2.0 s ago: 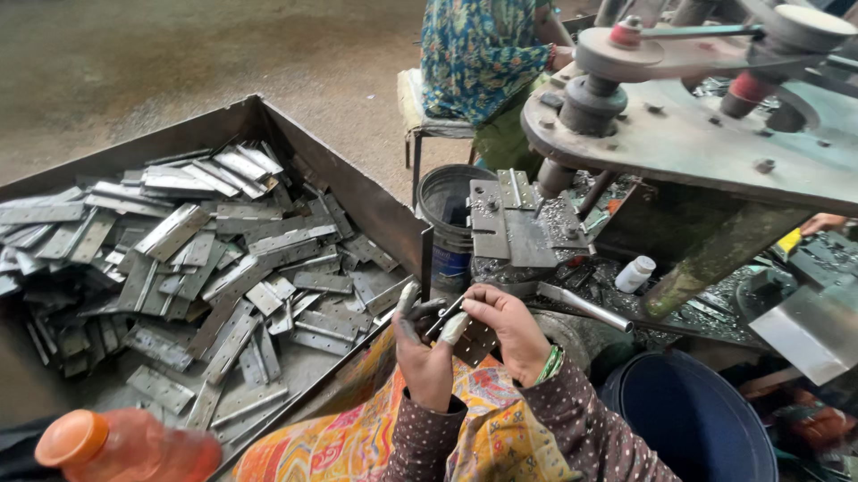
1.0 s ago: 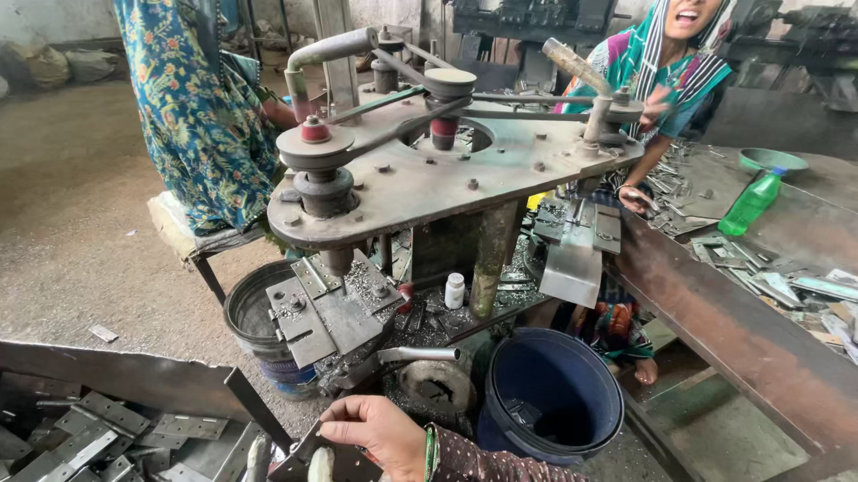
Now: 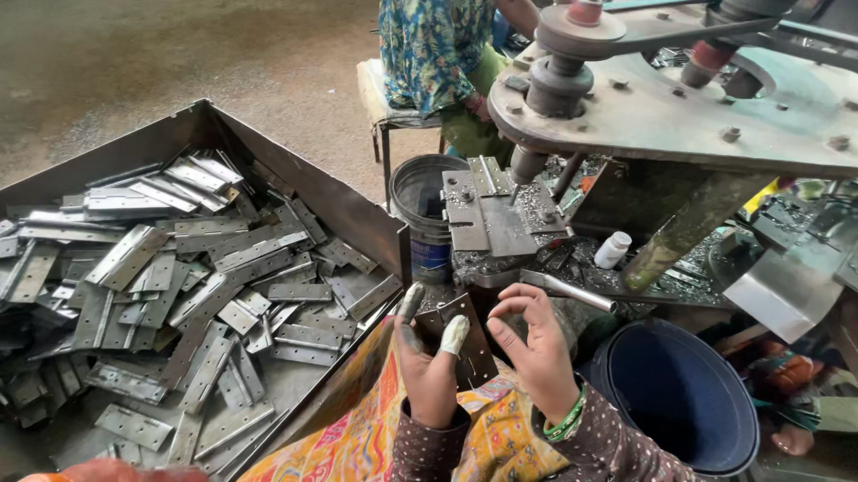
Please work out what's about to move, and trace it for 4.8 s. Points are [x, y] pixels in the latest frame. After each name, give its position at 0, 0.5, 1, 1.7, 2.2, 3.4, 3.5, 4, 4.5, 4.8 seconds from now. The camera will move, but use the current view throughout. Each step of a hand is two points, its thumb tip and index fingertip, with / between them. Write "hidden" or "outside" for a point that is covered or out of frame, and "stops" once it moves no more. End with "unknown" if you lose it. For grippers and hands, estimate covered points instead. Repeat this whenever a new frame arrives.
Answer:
steel hinge: [456, 341] [503, 346] [722, 325] [479, 259] hidden [462, 331] [476, 327] [509, 232] [508, 226] [509, 219]
metal drill press lever: [572, 292] [572, 292] [572, 292] [572, 292] [572, 292] [572, 292] [572, 292] [553, 287] [547, 300] [543, 326]
left hand: [459, 326]/[422, 291] [502, 334]/[462, 294] [537, 338]/[525, 302] [392, 317]/[399, 301] [403, 307]/[392, 282] [474, 339]/[467, 308] [487, 340]/[481, 313] [524, 271]/[528, 246] [520, 260]/[504, 241] [514, 251]/[505, 240]
right hand: [491, 325]/[497, 314] [513, 316]/[507, 303] [761, 304]/[739, 293] [470, 217]/[459, 223] [422, 267]/[422, 257] [470, 326]/[471, 317] [485, 328]/[486, 319] [556, 285]/[565, 270] [553, 316]/[565, 310] [548, 347]/[560, 344]

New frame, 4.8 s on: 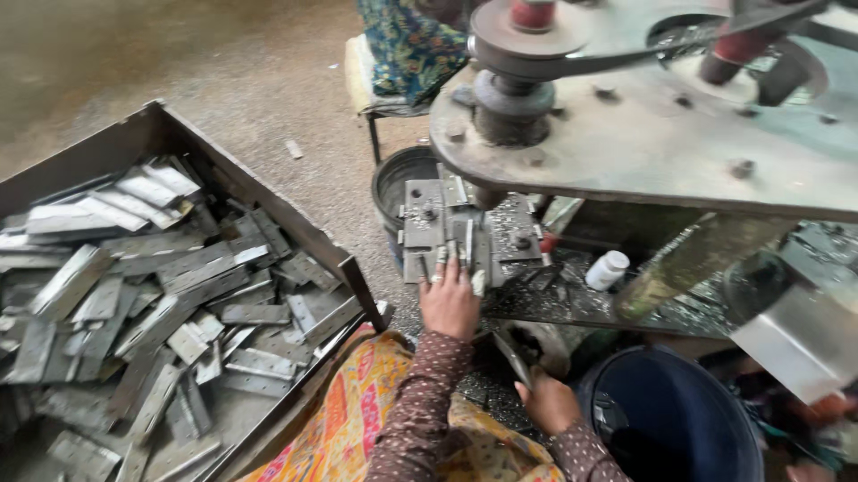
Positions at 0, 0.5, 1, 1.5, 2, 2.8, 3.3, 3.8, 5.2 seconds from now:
steel hinge: [468, 248] [448, 238] [464, 240] [464, 235] [467, 234] [465, 221] [465, 211] [465, 220] [469, 248]
metal drill press lever: [516, 361] [504, 363] [519, 344] [520, 343] [523, 352] [522, 365] [524, 348] [521, 343] [517, 346]
left hand: [471, 286]/[464, 271] [458, 269]/[449, 257] [470, 274]/[464, 259] [468, 266]/[461, 253] [469, 269]/[462, 254] [472, 262]/[469, 250] [466, 252]/[464, 246] [475, 260]/[469, 255] [477, 285]/[464, 265]
right hand: [520, 387]/[535, 382] [507, 387]/[525, 379] [518, 375]/[535, 365] [521, 374]/[539, 365] [525, 373]/[543, 362] [519, 386]/[533, 374] [518, 384]/[544, 369] [529, 354]/[548, 347] [526, 355]/[543, 339]

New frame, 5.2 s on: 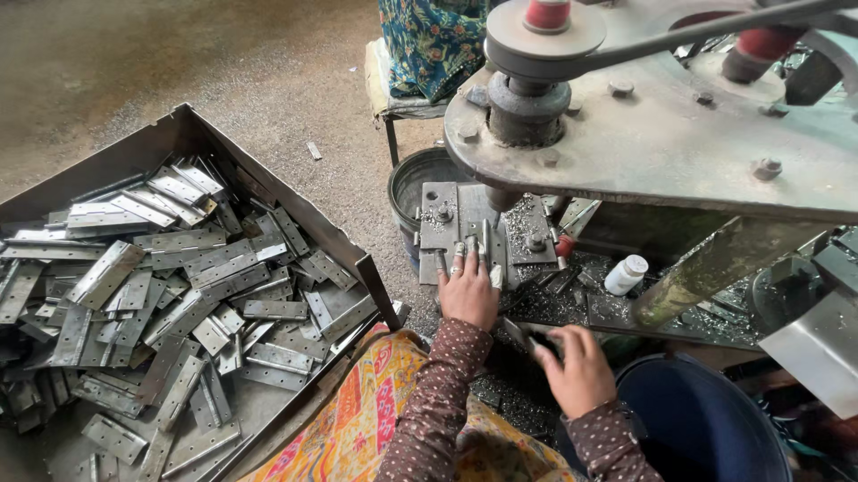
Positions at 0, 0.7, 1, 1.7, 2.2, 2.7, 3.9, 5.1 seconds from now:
steel hinge: [484, 246] [482, 251] [481, 251] [479, 227] [476, 221] [474, 211] stops
steel hinge: [349, 319] [349, 319] [349, 319] [349, 319] [349, 319] [349, 319] [343, 309] [462, 271]
metal drill press lever: [531, 345] [530, 368] [530, 357] [532, 346] [531, 349] [537, 365] [533, 340] [522, 342]
left hand: [491, 284]/[479, 263] [484, 291]/[473, 265] [478, 282]/[474, 259] [479, 271]/[475, 256] [479, 267]/[474, 254] [481, 280]/[475, 268] [327, 320]/[327, 308] [456, 299]/[442, 269]
right hand: [540, 355]/[558, 340] [532, 386]/[550, 373] [535, 381]/[552, 369] [527, 381]/[551, 363] [526, 377]/[551, 361] [530, 386]/[550, 359] [540, 329]/[554, 309] [531, 335]/[542, 320]

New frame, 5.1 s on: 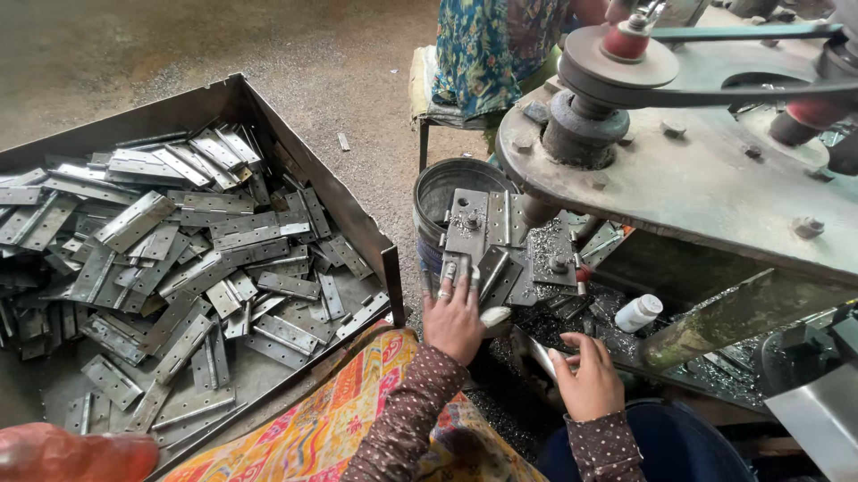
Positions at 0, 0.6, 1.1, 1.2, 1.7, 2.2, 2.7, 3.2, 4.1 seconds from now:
steel hinge: [492, 278] [506, 261] [509, 257] [509, 264] [507, 250] [509, 235] [510, 220] [510, 274] [493, 260]
metal drill press lever: [542, 357] [546, 360] [533, 375] [533, 375] [532, 382] [530, 382] [534, 385] [540, 359] [547, 369]
left hand: [484, 305]/[474, 273] [501, 287]/[494, 267] [501, 293]/[492, 278] [500, 291]/[492, 275] [499, 290]/[493, 275] [506, 274]/[502, 266] [503, 256]/[500, 252] [512, 324]/[512, 297] [496, 292]/[487, 268]
right hand: [553, 352]/[565, 340] [555, 352]/[566, 340] [530, 404]/[551, 387] [528, 403]/[554, 379] [527, 415]/[548, 405] [527, 409]/[548, 398] [530, 408]/[553, 390] [552, 357]/[570, 343] [558, 357]/[573, 346]

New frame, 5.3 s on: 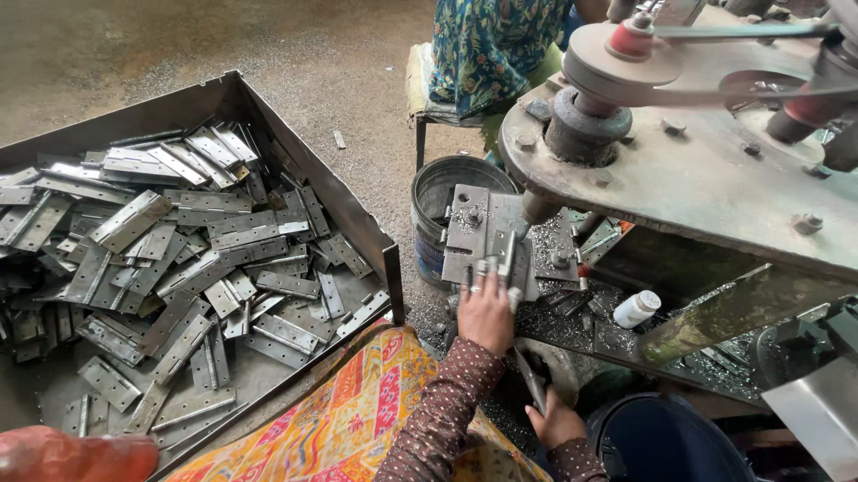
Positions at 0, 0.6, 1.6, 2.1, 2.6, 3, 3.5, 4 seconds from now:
steel hinge: [509, 260] [509, 250] [511, 232] [509, 228] [504, 222] [506, 214] [507, 211] hidden
metal drill press lever: [531, 379] [536, 377] [543, 366] [541, 362] [534, 366] [529, 375] [549, 365] [470, 367]
left hand: [500, 301]/[498, 284] [502, 281]/[499, 266] [508, 265]/[506, 253] [506, 275]/[504, 260] [498, 255]/[497, 246] [508, 258]/[503, 250] [502, 237]/[499, 235] [366, 333]/[364, 304]
right hand: [526, 402]/[551, 382] [532, 398]/[557, 398] [533, 394]/[558, 386] [534, 392]/[560, 387] [529, 394]/[557, 381] [526, 405]/[545, 392] [543, 376]/[564, 363] [436, 448]/[426, 409]

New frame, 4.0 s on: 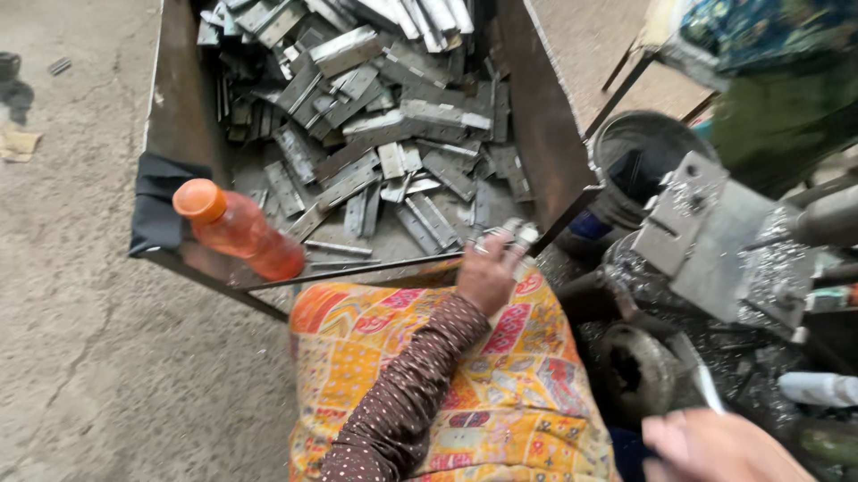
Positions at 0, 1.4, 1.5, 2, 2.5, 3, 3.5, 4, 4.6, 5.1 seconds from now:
steel hinge: hidden [536, 239] [604, 257] [717, 277] [714, 267] [705, 275] [721, 267] [719, 271] [735, 238] [736, 236]
metal drill press lever: [702, 382] [710, 381] [693, 373] [683, 370] [683, 376] [669, 376] [650, 383] [649, 385] [646, 380] [646, 388]
left hand: [514, 262]/[526, 234] [527, 236]/[526, 208] [592, 248]/[601, 220] [689, 314]/[704, 268] [690, 300]/[689, 274] [681, 307]/[682, 279] [687, 293]/[687, 276] [695, 297]/[692, 277] [693, 288]/[692, 272] [711, 293]/[708, 260]
right hand: [611, 433]/[616, 390] [675, 395]/[700, 381] [666, 397]/[710, 379] [654, 394]/[688, 377] [653, 396]/[688, 379] [641, 399]/[676, 392] [625, 409]/[660, 395] [623, 404]/[651, 402] [621, 402]/[652, 398] [627, 408]/[650, 409]

